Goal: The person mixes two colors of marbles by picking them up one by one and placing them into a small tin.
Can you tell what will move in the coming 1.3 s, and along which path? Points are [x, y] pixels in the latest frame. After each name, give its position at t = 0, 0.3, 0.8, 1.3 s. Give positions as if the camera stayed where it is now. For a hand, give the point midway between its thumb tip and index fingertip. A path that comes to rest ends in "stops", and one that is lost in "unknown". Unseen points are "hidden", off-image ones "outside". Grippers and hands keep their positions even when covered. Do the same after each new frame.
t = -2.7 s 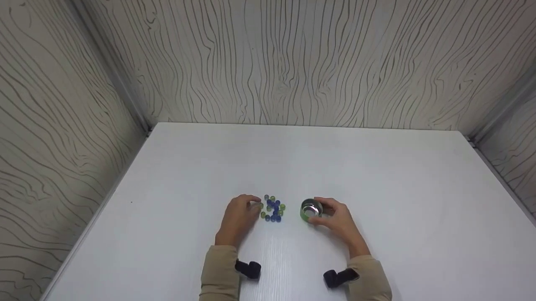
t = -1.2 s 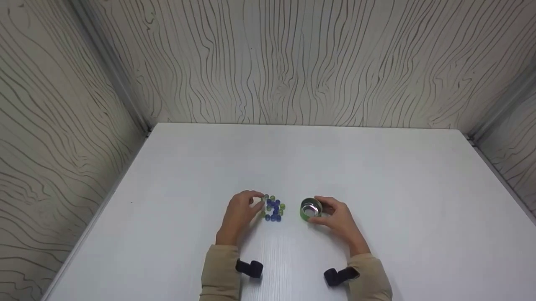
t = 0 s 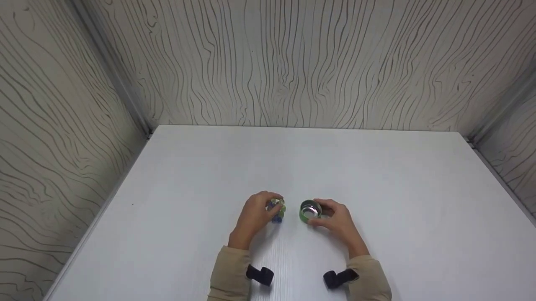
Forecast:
green glass marble: [282, 201] [288, 200] [305, 203] [305, 205]
left hand: [288, 210] [295, 208] [311, 211] [311, 213]

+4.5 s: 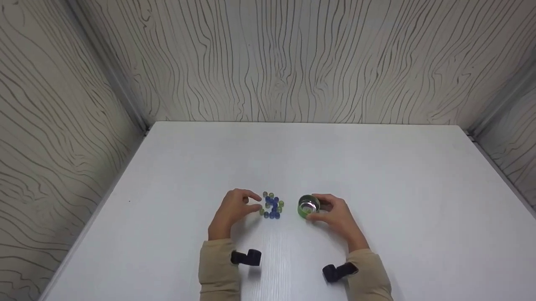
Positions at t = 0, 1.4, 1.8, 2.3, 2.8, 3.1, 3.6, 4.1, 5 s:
green glass marble: [261, 212] [262, 211] [261, 211] [262, 210] [263, 207] [266, 203] [270, 199] [278, 198] [292, 202]
left hand: [267, 212] [268, 219] [269, 218] [268, 216] [271, 214] [273, 211] [278, 207] [286, 206] [299, 209]

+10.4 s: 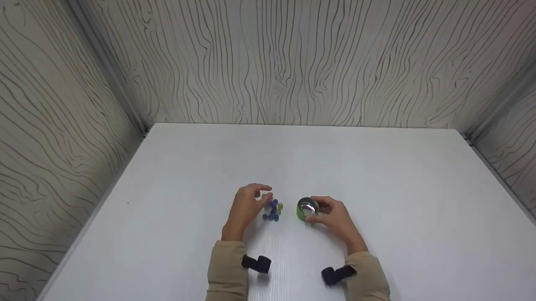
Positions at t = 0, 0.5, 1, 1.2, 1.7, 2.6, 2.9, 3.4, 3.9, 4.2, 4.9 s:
green glass marble: [266, 207] [266, 207] [266, 207] [266, 207] [267, 207] [267, 207] [265, 207] [266, 205] [270, 205] [273, 205] [278, 204]
left hand: [278, 199] [272, 201] [271, 212] [271, 214] [272, 215] [272, 216] [272, 215] [272, 214] [277, 213] [279, 212] [285, 212]

